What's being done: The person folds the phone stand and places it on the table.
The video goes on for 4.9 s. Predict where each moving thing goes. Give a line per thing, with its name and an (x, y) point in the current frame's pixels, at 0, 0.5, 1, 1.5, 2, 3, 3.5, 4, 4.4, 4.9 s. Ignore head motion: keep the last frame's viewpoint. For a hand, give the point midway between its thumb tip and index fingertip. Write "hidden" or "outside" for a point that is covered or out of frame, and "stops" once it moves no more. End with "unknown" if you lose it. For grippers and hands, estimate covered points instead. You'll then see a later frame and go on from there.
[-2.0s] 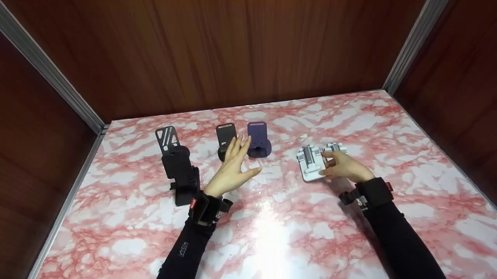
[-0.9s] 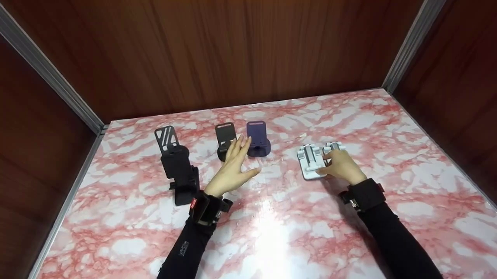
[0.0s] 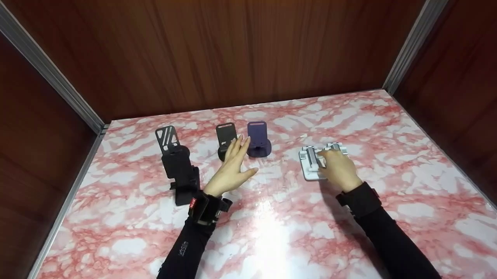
purple phone stand: (259, 139) (259, 139) (259, 139) (259, 139) (259, 139) (259, 139) (260, 141) (265, 146) (268, 149) (269, 159)
right hand: (322, 159) (313, 150) unknown

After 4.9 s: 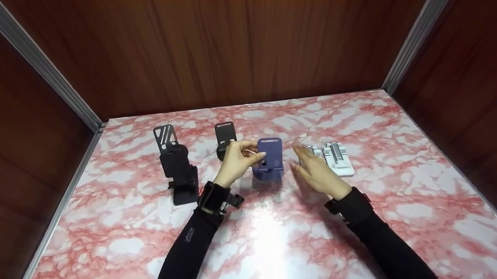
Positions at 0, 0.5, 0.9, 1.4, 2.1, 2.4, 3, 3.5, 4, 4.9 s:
purple phone stand: (269, 159) (271, 164) (273, 163) (274, 162) stops
left hand: (268, 148) (269, 154) (271, 155) (271, 154) (272, 157) (272, 157) (271, 158) (274, 161) stops
right hand: (297, 152) (285, 163) (285, 164) (288, 163) (289, 161) (291, 160) (292, 155) (294, 150) stops

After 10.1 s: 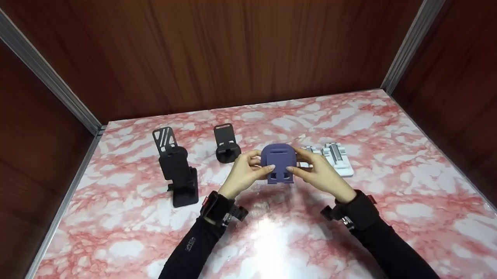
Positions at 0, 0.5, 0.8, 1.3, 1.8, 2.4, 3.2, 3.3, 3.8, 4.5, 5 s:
left hand: (277, 160) (276, 161) (277, 160) (279, 156) (280, 157) (281, 159) (273, 152) (273, 153) (273, 155) (264, 145) (250, 138)
right hand: (292, 155) (292, 153) (294, 151) (301, 149) (304, 149) (308, 146) (307, 147) unknown

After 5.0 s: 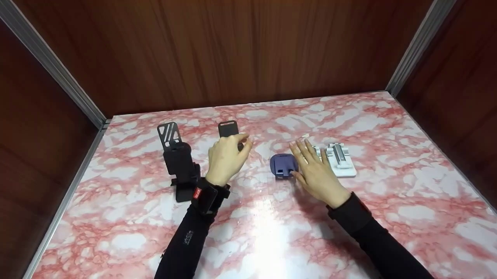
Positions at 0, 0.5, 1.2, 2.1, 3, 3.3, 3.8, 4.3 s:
black round-base phone stand: (229, 133) (229, 133) (229, 133) (231, 141) (239, 142) (248, 143) (262, 149) (275, 155)
left hand: (255, 135) (242, 128) (228, 126) (226, 130) (235, 131) (243, 130) (259, 136) (272, 142)

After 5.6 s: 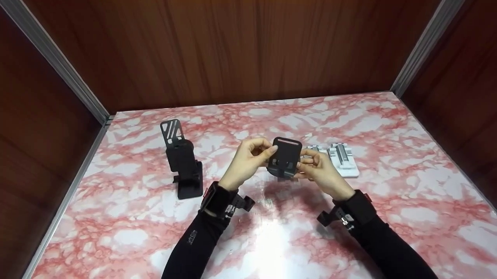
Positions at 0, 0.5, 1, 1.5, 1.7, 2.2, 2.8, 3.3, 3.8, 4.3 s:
right hand: (297, 158) (297, 159) (299, 156) (300, 153) (302, 151) (303, 149) (303, 151) (302, 151) (304, 149) (305, 148)

